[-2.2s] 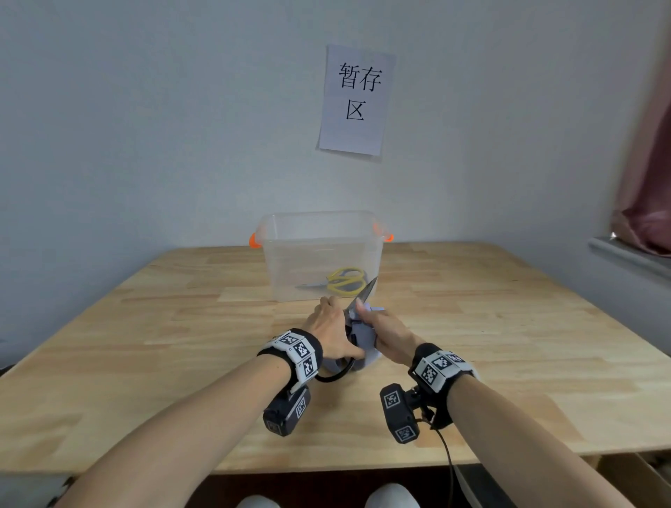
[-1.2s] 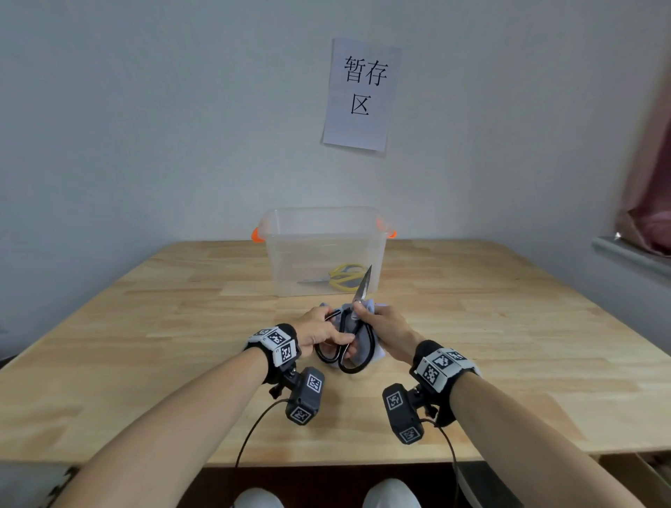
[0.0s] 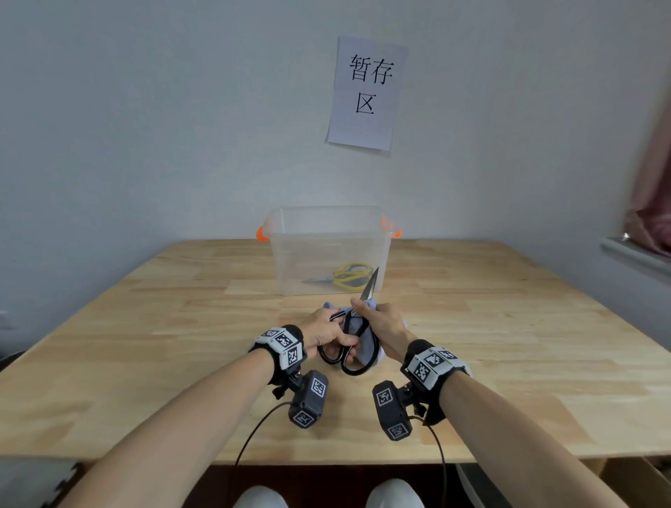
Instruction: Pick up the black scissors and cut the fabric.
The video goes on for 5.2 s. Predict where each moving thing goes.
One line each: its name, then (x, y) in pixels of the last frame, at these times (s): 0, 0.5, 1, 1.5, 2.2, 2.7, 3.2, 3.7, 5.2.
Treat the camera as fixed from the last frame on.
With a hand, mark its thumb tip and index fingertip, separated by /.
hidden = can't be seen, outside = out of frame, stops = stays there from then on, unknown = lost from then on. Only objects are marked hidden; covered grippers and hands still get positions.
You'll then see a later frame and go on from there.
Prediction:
black scissors: (356, 322) (360, 324) (342, 310) (340, 307) (333, 313) (334, 312) (347, 310) (354, 319) (351, 323)
left hand: (355, 346)/(358, 333) (357, 348)/(361, 335) (341, 332)/(341, 320) (349, 319)/(343, 315) (346, 306)/(340, 312) (332, 312)/(340, 318) (347, 314)/(353, 315) (362, 336)/(360, 328) (354, 339)/(351, 332)
right hand: (352, 300)/(352, 315) (350, 293)/(351, 316) (369, 307)/(351, 317) (360, 308)/(351, 315) (380, 297)/(359, 313) (374, 295)/(373, 312) (362, 293)/(354, 307) (350, 299)/(357, 320) (352, 308)/(354, 320)

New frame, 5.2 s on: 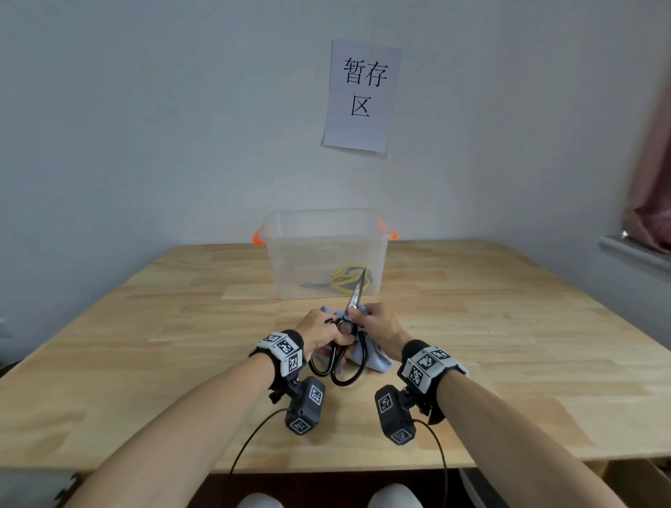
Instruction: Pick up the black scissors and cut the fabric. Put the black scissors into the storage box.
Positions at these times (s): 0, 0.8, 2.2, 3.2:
black scissors: (348, 327) (330, 291) (340, 271) (334, 192)
blue-gray fabric: (363, 351) (359, 335) stops
left hand: (351, 343)/(348, 336) (331, 291)/(338, 299) (308, 270)/(309, 269) (307, 191)/(306, 196)
right hand: (349, 311)/(351, 324) (361, 303)/(371, 312) (355, 278)/(363, 267) (347, 198)/(350, 186)

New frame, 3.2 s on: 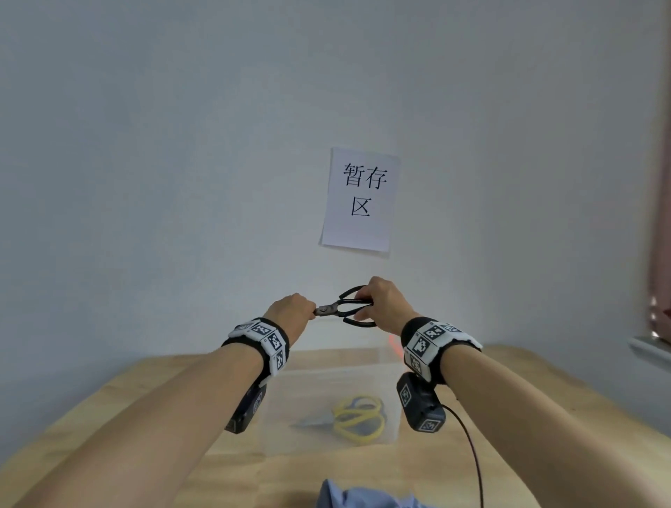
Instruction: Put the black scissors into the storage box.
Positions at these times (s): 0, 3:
black scissors: (339, 309) (333, 416)
left hand: (306, 310)/(304, 314) (298, 371)/(299, 373)
right hand: (356, 318)/(358, 301) (356, 369)/(359, 366)

